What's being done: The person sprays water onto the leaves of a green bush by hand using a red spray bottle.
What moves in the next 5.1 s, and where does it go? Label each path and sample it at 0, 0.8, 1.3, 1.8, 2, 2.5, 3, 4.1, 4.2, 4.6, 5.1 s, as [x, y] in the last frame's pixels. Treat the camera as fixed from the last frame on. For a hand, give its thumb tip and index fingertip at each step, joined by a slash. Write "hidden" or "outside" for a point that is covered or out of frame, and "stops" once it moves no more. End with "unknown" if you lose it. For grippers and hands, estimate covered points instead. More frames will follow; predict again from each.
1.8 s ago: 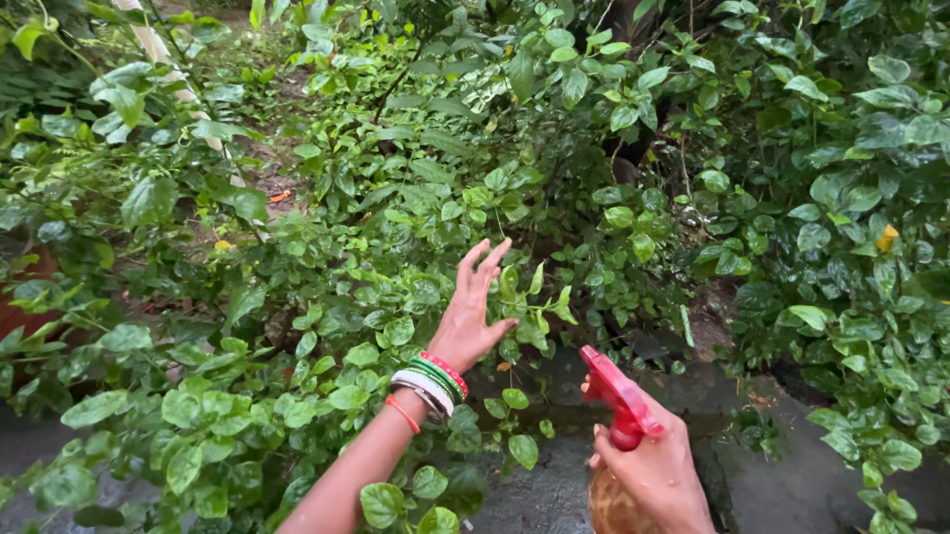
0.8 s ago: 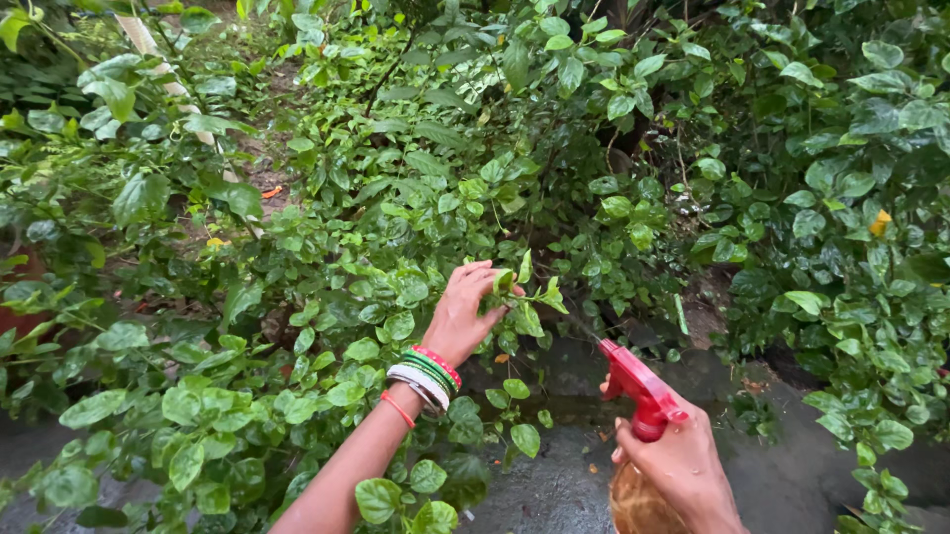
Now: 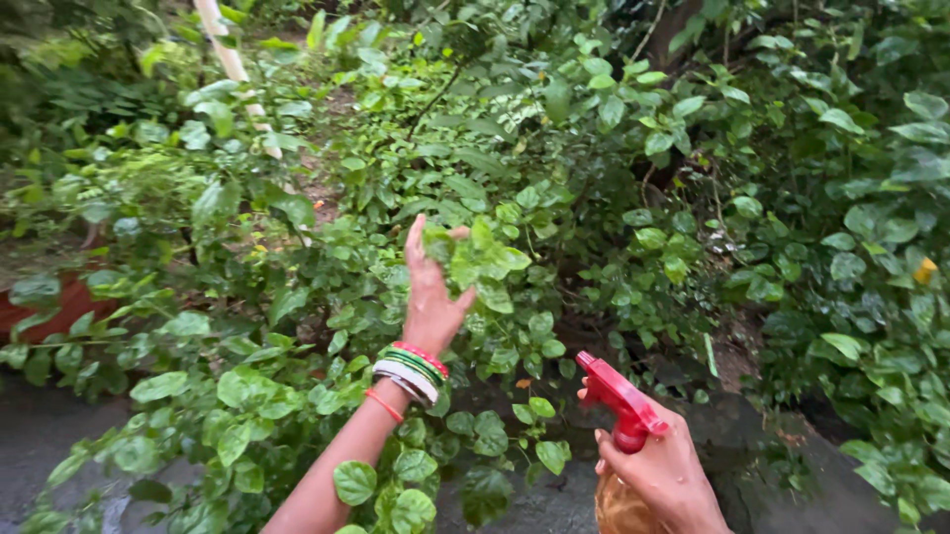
spray bottle with red trigger head: [628, 452] [511, 391] [479, 392] [470, 387] [469, 396] [487, 395] [477, 403] [473, 412] [472, 415] [483, 411] [493, 410]
left hand: [478, 285]/[460, 234] [398, 295]/[355, 261] [382, 288]/[337, 235] [390, 288]/[367, 239] [400, 291]/[373, 246] [400, 305]/[384, 250] [342, 266]/[358, 261] [400, 307]/[384, 285] [400, 312]/[382, 289] [397, 310]/[372, 286] [403, 270]/[365, 235]
right hand: [598, 436]/[592, 381] [483, 363]/[467, 330] [453, 363]/[439, 326] [448, 360]/[443, 331] [446, 373]/[434, 335] [464, 368]/[455, 324] [454, 380]/[442, 328] [452, 387]/[451, 367] [454, 390]/[451, 372] [463, 387]/[456, 361] [469, 386]/[465, 331]

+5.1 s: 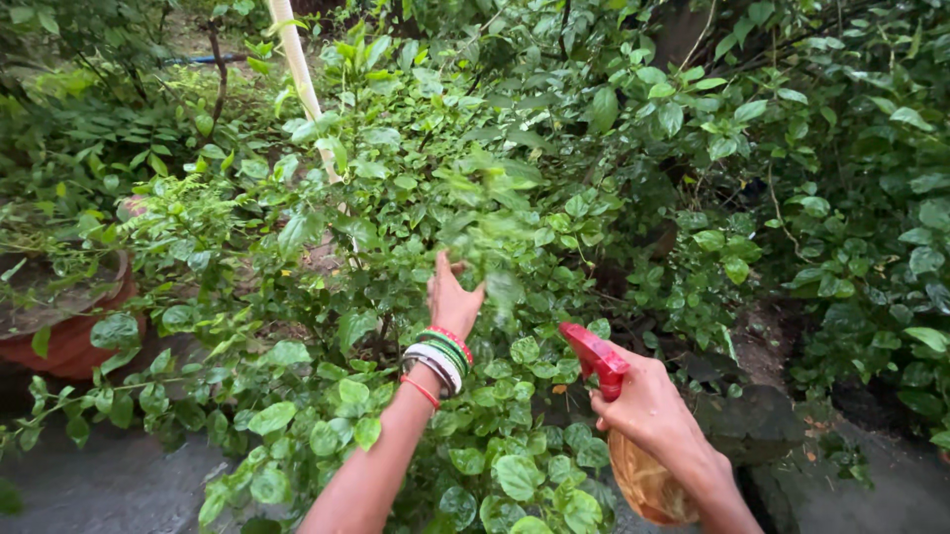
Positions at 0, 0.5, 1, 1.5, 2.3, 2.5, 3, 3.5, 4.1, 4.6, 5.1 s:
spray bottle with red trigger head: [625, 420] [611, 410] [602, 401] [613, 399] [612, 414] [624, 412] [626, 409] [640, 419] [621, 433] [622, 428] [639, 414]
left hand: [488, 281]/[445, 247] [411, 324]/[419, 309] [390, 323]/[371, 321] [405, 330]/[418, 322] [423, 326]/[439, 302] [425, 327]/[439, 298] [415, 345]/[422, 324] [419, 325]/[432, 301] [421, 333]/[434, 316] [435, 328]/[437, 314] [483, 312]/[464, 276]
right hand: [596, 397]/[581, 340] [582, 390]/[552, 336] [570, 380]/[552, 357] [583, 379]/[561, 354] [579, 392]/[563, 367] [588, 389]/[577, 364] [595, 385]/[585, 358] [612, 392]/[608, 372] [585, 413]/[571, 383] [588, 409]/[571, 376] [605, 391]/[598, 362]

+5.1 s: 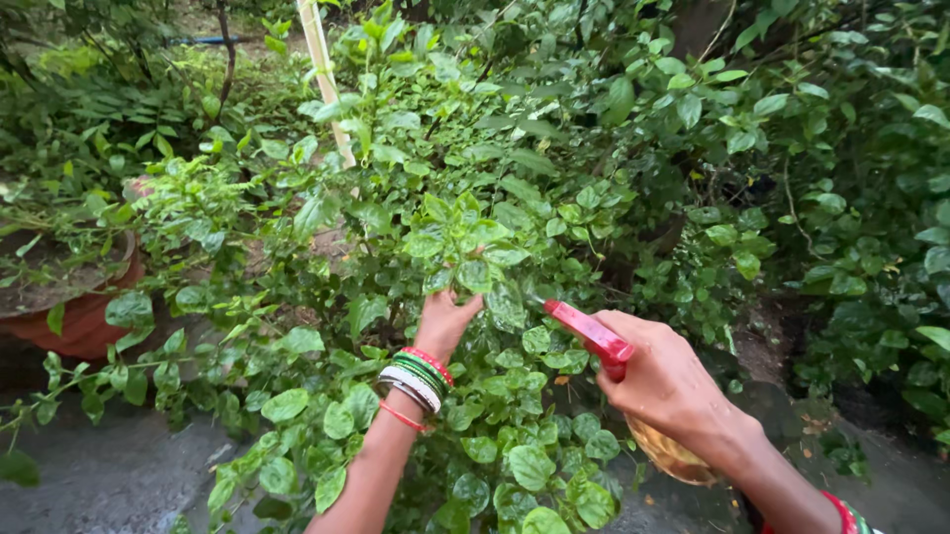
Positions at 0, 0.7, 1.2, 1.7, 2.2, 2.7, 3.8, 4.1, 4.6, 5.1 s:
spray bottle with red trigger head: [635, 390] [645, 375] [656, 372] [690, 382] [701, 362] [641, 341] [531, 326] [474, 273] [437, 177] [457, 246]
left hand: [485, 294]/[468, 259] [534, 293]/[504, 240] [539, 277]/[500, 223] [551, 248]/[505, 217] [561, 235]/[542, 177] [527, 224]/[527, 176] [439, 213]/[420, 150] [414, 204]/[426, 189] [401, 201]/[453, 218] [436, 260]/[465, 263]
right hand: [603, 367]/[597, 340] [617, 357]/[602, 314] [620, 352]/[609, 310] [654, 355]/[635, 315] [667, 332]/[653, 288] [617, 315]/[604, 277] [494, 294]/[518, 235] [432, 234]/[479, 152] [405, 139]/[463, 44] [441, 216]/[521, 150]

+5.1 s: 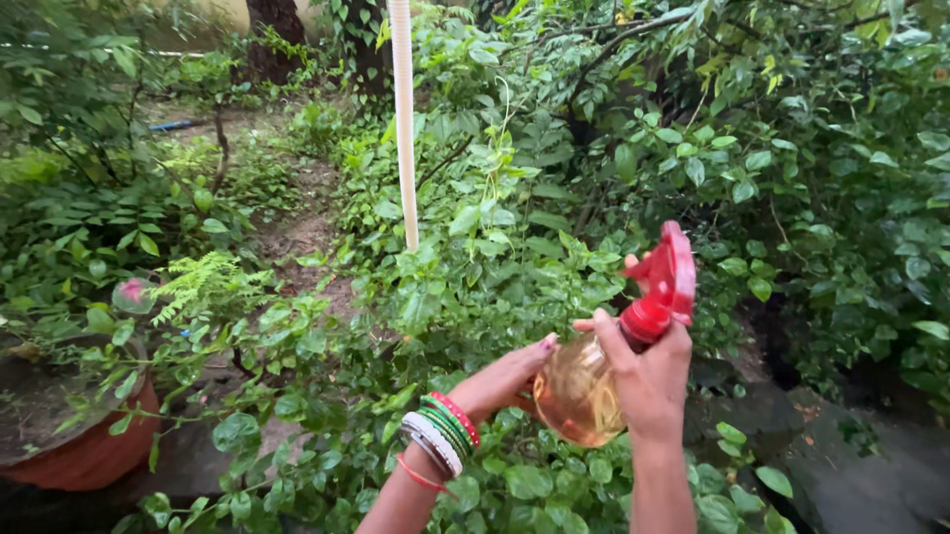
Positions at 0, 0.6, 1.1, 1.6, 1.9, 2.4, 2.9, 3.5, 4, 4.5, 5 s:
spray bottle with red trigger head: [620, 346] [598, 375] [588, 360] [585, 371] [553, 392] [535, 389] [537, 394] [536, 397] [520, 416] [530, 411] [540, 415]
left hand: [546, 346]/[564, 341] [446, 284]/[461, 274] [463, 223]/[494, 214] [498, 226]/[502, 215] [500, 226]/[503, 217] [505, 227]/[510, 218] [507, 235]/[512, 216] [485, 251]/[494, 219] [476, 251]/[488, 221] [478, 253]/[489, 226] [490, 261]/[500, 236]
right hand: [598, 316]/[673, 243] [571, 348]/[591, 298] [560, 337]/[598, 278] [558, 346]/[605, 277] [520, 367]/[544, 329] [501, 364]/[526, 319] [501, 364]/[528, 323] [506, 362]/[542, 314] [488, 386]/[506, 340] [499, 380]/[529, 312] [514, 383]/[537, 317]

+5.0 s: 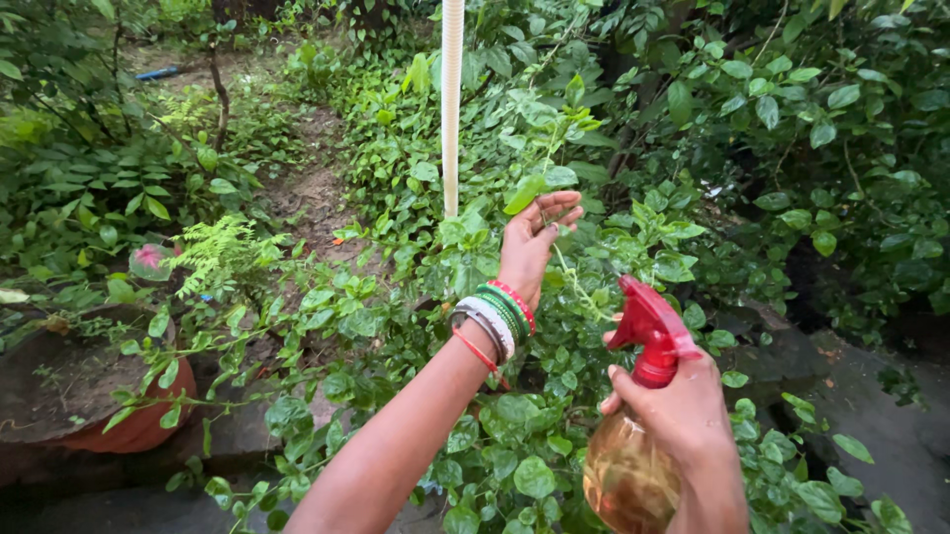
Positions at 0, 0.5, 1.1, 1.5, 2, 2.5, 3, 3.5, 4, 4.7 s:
spray bottle with red trigger head: [644, 403] [653, 396] [662, 386] [667, 376] [652, 378] [661, 397] [657, 423] [674, 418] [707, 428] [690, 434]
left hand: [560, 227]/[572, 198] [599, 221]/[583, 181] [503, 174]/[508, 164] [520, 167]/[516, 148] [566, 214]/[566, 185] [578, 252]/[567, 200] [579, 266]/[566, 224] [572, 257]/[563, 231] stops
right hand: [611, 369]/[632, 295] [617, 359]/[649, 288] [623, 349]/[650, 284] [628, 346]/[658, 276] [614, 347]/[648, 278] [623, 362]/[659, 287] [622, 385]/[638, 342] [641, 378]/[655, 344] [676, 391]/[701, 336] [654, 394]/[666, 353]

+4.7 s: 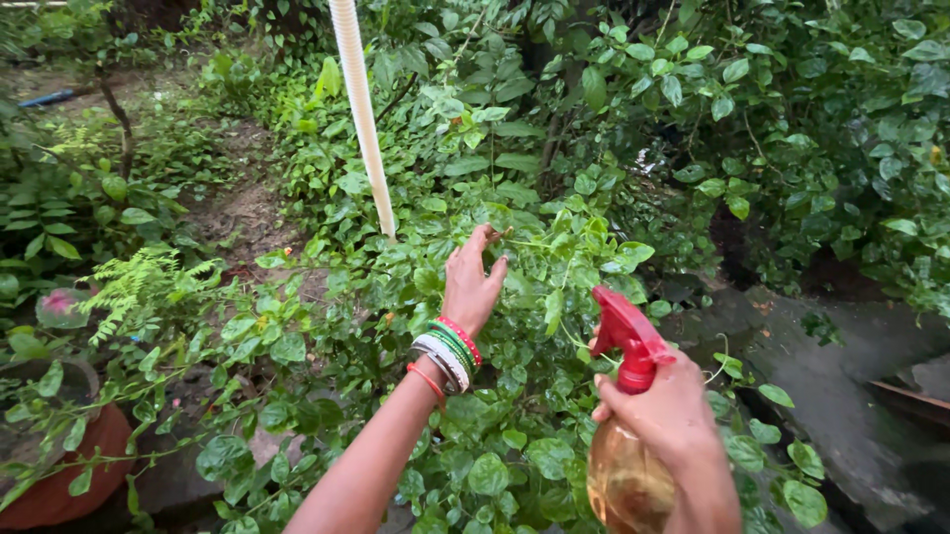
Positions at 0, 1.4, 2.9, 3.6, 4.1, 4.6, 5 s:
spray bottle with red trigger head: [631, 411] [594, 401] [585, 340] [609, 320] [644, 329] [664, 334] [567, 312]
left hand: [504, 260]/[489, 228] [494, 290]/[483, 228] [483, 311]/[461, 256] [480, 316]/[461, 256] [468, 294]/[451, 252] [449, 241]/[460, 192] [346, 198]/[367, 185]
right hand: [594, 378]/[601, 336] [560, 374]/[568, 326] [528, 329]/[507, 261] [552, 305]/[520, 222] [567, 311]/[546, 228] [583, 312]/[566, 217] [501, 299]/[460, 216]

